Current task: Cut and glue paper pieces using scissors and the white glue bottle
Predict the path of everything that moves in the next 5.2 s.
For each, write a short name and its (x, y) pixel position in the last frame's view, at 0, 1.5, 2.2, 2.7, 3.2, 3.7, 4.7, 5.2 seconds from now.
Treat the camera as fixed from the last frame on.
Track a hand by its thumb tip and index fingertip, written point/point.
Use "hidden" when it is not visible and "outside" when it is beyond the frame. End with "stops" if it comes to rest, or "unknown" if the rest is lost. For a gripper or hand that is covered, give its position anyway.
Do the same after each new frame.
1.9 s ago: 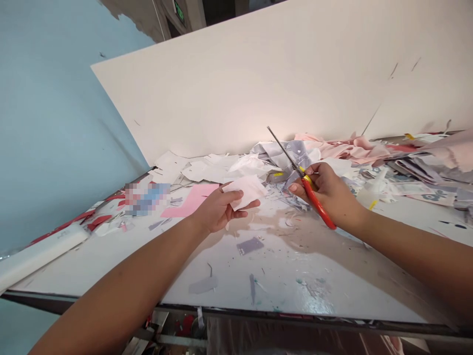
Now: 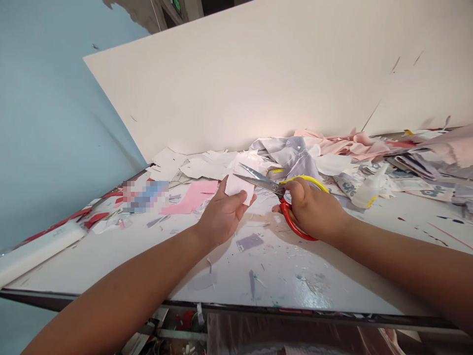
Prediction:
red and yellow handled scissors: (282, 192) (283, 194) (283, 196) (278, 201) (276, 200) (279, 196) (275, 203) (276, 199)
small pale pink rectangular piece: (239, 188) (240, 187) (239, 189) (239, 200) (239, 200) (235, 195) (235, 199) (233, 201)
left hand: (248, 193)/(235, 167) (246, 191)/(242, 165) (244, 189)/(242, 173) (212, 181)/(203, 177) (195, 178)/(195, 167) (238, 192)/(246, 184) (236, 205)/(244, 188) (235, 203)/(241, 186)
right hand: (277, 203)/(286, 188) (278, 204)/(291, 191) (282, 203)/(292, 199) (283, 206)/(287, 203) (285, 207)/(288, 204) (286, 204)/(289, 202) (282, 213)/(284, 204) (280, 210)/(289, 200)

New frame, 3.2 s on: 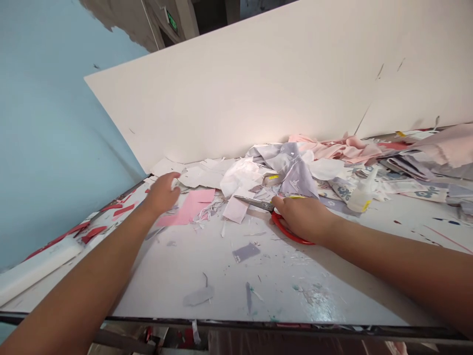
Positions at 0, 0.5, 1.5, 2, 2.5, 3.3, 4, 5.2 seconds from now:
left hand: (190, 189)/(191, 178) (231, 202)/(240, 194) (230, 216)/(238, 198) (228, 214)/(234, 196) (230, 216)/(238, 194) (229, 214)/(237, 193) (223, 218)/(235, 193) (221, 218)/(231, 187)
right hand: (280, 215)/(283, 212) (280, 213)/(283, 210) (276, 222)/(278, 212) (275, 219)/(283, 208) (276, 217)/(284, 209) (275, 219)/(285, 209) (267, 225)/(284, 205) (274, 216)/(284, 198)

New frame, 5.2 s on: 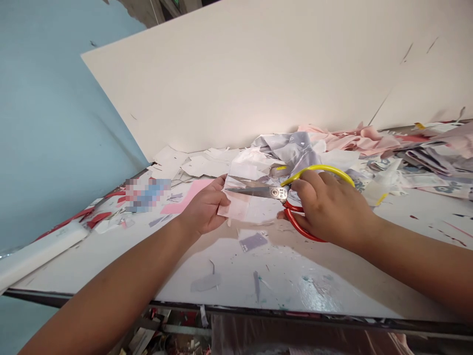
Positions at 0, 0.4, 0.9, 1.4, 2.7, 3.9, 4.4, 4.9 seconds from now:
red and yellow handled scissors: (285, 194) (284, 195) (283, 193) (282, 196) (283, 198) (284, 192) (292, 201) (312, 225)
small pale pink rectangular piece: (238, 197) (239, 197) (239, 196) (240, 196) (241, 196) (229, 188) (248, 205) (260, 204)
left hand: (230, 206)/(241, 174) (229, 207)/(242, 178) (233, 207)/(243, 173) (236, 207)/(243, 174) (235, 209)/(242, 172) (225, 199)/(230, 171) (241, 190)/(243, 188) (252, 191)/(252, 187)
right hand: (285, 206)/(297, 188) (291, 205)/(297, 193) (291, 204)/(298, 193) (294, 203)/(298, 198) (294, 203)/(298, 200) (290, 202)/(297, 196) (298, 205)/(302, 199) (271, 202)/(270, 201)

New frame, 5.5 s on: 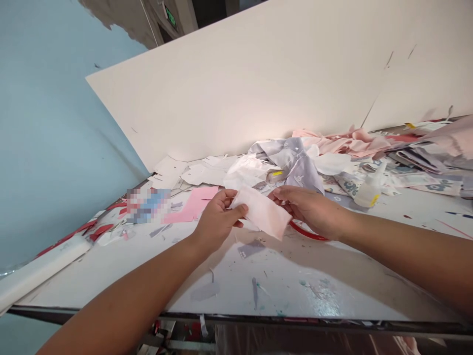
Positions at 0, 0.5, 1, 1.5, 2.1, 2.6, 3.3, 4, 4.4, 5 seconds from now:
small pale pink rectangular piece: (262, 212) (264, 219) (261, 214) (260, 215) (260, 219) (267, 223) (263, 212) (257, 217) (252, 221) (253, 231)
left hand: (248, 206)/(243, 198) (256, 219)/(244, 201) (252, 213)/(241, 204) (251, 212)/(240, 203) (251, 214)/(243, 204) (257, 223)/(250, 204) (244, 207)/(239, 199) (246, 215)/(239, 200) (269, 227)/(265, 215) (264, 223)/(263, 235)
right hand: (272, 197)/(270, 205) (275, 211)/(272, 203) (266, 218)/(271, 210) (267, 218)/(272, 209) (266, 215)/(274, 195) (271, 218)/(265, 204) (276, 191)/(274, 190) (273, 201)/(274, 201) (262, 207)/(269, 221) (258, 220)/(267, 234)

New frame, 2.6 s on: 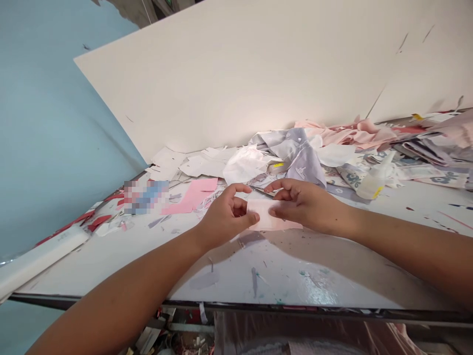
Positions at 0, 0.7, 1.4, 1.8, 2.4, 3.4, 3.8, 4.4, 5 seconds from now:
red and yellow handled scissors: (266, 194) (266, 194) (266, 194) (266, 194) (266, 194) (286, 197) (287, 198) (291, 188) (280, 170)
small pale pink rectangular piece: (268, 214) (264, 203) (258, 208) (253, 212) (254, 221) (249, 212) stops
large crumpled white sheet: (245, 164) (245, 164) (245, 164) (245, 164) (245, 164) (245, 164) (245, 164) (245, 160) (234, 160)
left hand: (258, 214)/(251, 194) (244, 198)/(239, 189) (246, 206)/(240, 191) (271, 218)/(267, 205) (266, 213)/(265, 226) (206, 193)/(210, 186) (203, 194)/(208, 193) (228, 177)/(225, 175) (208, 174)/(207, 167)
right hand: (273, 209)/(266, 195) (278, 181)/(275, 181) (274, 192)/(276, 191) (264, 197)/(270, 212) (260, 210)/(268, 225) (307, 194)/(304, 197) (309, 212)/(312, 210) (299, 198)/(305, 200) (277, 183)/(292, 166)

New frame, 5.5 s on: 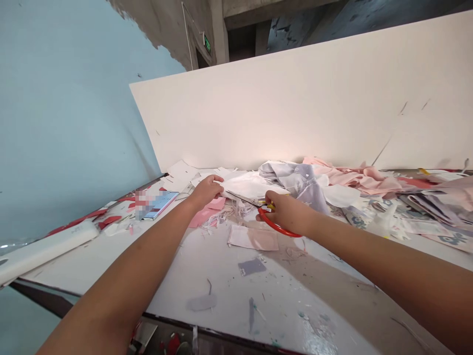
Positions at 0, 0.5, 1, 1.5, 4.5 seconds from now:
red and yellow handled scissors: (262, 206) (266, 188) (268, 170) (249, 156) hidden
large crumpled white sheet: (248, 185) (242, 187) (240, 185) (247, 188) (249, 175)
left hand: (222, 190)/(223, 183) (221, 189)/(226, 183) (224, 190)/(220, 177) (228, 189)/(227, 173) (218, 161)/(223, 157)
right hand: (262, 214)/(270, 207) (259, 189)/(271, 187) (260, 178)/(269, 170) (245, 172)/(257, 148) unknown

